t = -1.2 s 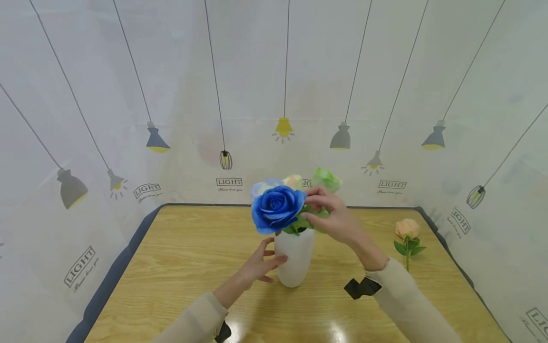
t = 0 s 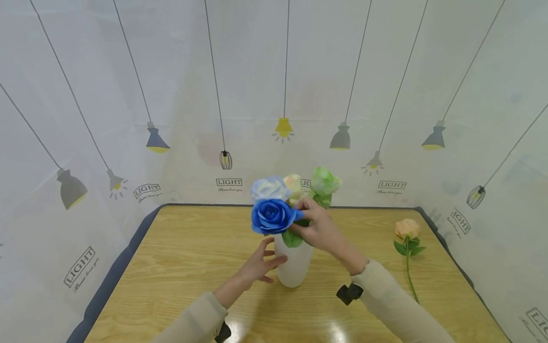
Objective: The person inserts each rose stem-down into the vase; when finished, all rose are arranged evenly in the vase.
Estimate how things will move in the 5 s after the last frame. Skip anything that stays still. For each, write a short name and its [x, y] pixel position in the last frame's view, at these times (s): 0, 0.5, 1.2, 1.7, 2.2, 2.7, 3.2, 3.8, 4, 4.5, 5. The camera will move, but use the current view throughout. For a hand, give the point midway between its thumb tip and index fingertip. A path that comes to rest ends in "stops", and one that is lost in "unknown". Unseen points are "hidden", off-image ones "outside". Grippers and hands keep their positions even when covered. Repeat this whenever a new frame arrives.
peach rose: [407, 233] [407, 233] [407, 233] [407, 233] [407, 233] [407, 233] [407, 233] [408, 236] [408, 236] [375, 207] [370, 176]
right hand: [287, 223] [299, 214] [353, 206] [381, 221] [405, 238] [414, 260] [410, 271] [397, 272] [391, 266] [372, 245] [358, 229]

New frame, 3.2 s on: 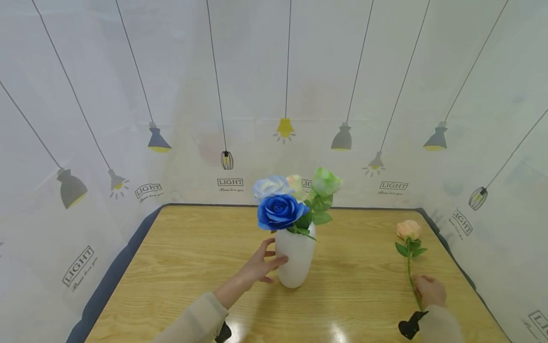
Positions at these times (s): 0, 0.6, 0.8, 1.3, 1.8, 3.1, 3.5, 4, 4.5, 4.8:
peach rose: [408, 234] [410, 237] [410, 237] [378, 207] [373, 176] [370, 111] [348, 114] [315, 145] [307, 160] [312, 174]
right hand: [411, 273] [398, 273] [392, 267] [373, 246] [359, 229] [334, 193] [322, 196] [306, 213] [306, 218] [308, 198]

